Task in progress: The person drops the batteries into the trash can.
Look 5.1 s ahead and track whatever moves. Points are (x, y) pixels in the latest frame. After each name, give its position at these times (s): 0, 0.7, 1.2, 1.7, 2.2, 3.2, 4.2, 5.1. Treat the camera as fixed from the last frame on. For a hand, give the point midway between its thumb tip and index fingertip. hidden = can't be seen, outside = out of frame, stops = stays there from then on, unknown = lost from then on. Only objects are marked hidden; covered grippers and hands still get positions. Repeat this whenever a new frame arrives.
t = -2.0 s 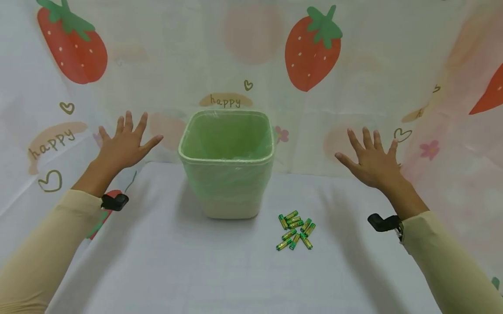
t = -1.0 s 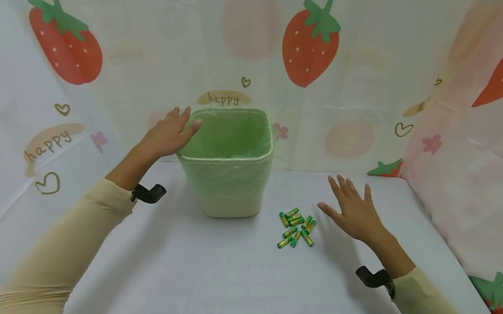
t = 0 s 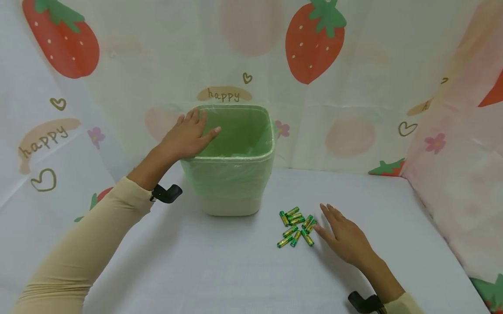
green and yellow battery: (311, 225) (311, 225) (309, 226) (314, 231) (314, 231) (311, 211) (307, 171) (270, 137)
right hand: (310, 211) (308, 220) (307, 223) (305, 227) (307, 228) (306, 212) (301, 173) (267, 142)

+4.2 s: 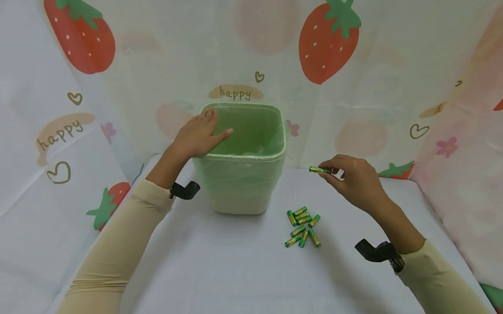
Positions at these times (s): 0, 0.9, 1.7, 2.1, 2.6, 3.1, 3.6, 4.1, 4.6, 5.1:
green and yellow battery: (319, 170) (284, 135) (259, 141) hidden hidden hidden hidden hidden hidden hidden
right hand: (312, 173) (280, 140) (252, 141) (248, 138) (256, 138) (273, 141) (288, 156) (298, 176) (307, 195) (311, 210)

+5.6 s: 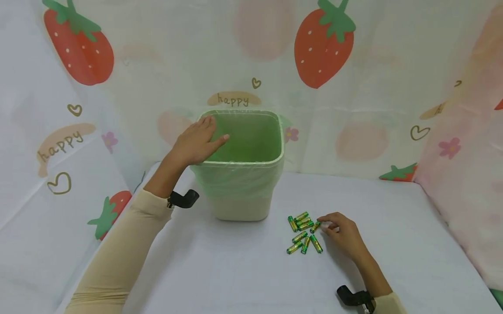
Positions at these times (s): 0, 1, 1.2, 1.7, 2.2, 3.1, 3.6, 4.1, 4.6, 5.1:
green and yellow battery: (315, 227) (317, 231) (316, 232) (316, 229) (314, 226) (316, 219) (312, 214) (308, 204) (304, 183) (292, 148)
right hand: (313, 220) (311, 226) (310, 227) (312, 226) (311, 223) (310, 214) (306, 213) (304, 203) (301, 180) (289, 147)

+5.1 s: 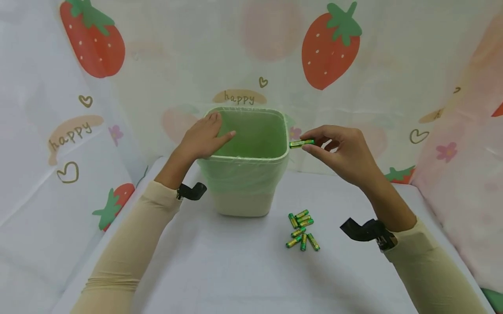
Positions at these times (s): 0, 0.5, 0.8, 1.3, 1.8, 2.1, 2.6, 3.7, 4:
green and yellow battery: (302, 143) (279, 132) (268, 135) (255, 135) hidden hidden hidden hidden hidden
right hand: (295, 145) (274, 136) (264, 137) (251, 137) (252, 138) (259, 138) (277, 139) (300, 173) (302, 182)

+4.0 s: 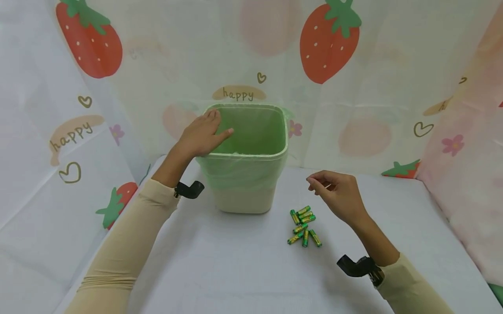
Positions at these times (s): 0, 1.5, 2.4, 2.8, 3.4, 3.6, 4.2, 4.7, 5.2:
green and yellow battery: (316, 238) (316, 238) (314, 236) (314, 237) (314, 242) (314, 236) (311, 228) (310, 214) (311, 199)
right hand: (301, 179) (306, 223) (307, 232) (308, 235) (310, 237) (310, 233) (307, 226) (305, 213) (306, 200)

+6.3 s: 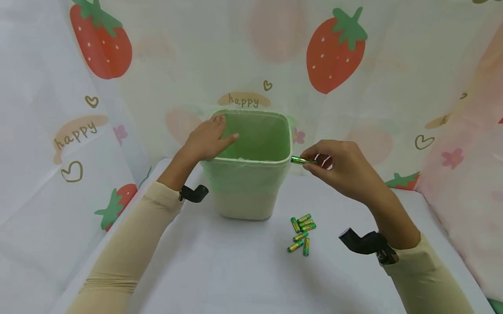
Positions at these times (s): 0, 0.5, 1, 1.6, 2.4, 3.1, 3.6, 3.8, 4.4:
green and yellow battery: (301, 160) (286, 144) (275, 141) (264, 131) (259, 132) hidden hidden hidden hidden
right hand: (296, 163) (283, 150) (272, 145) (260, 137) (254, 133) (263, 135) (277, 143) (282, 146) (296, 164)

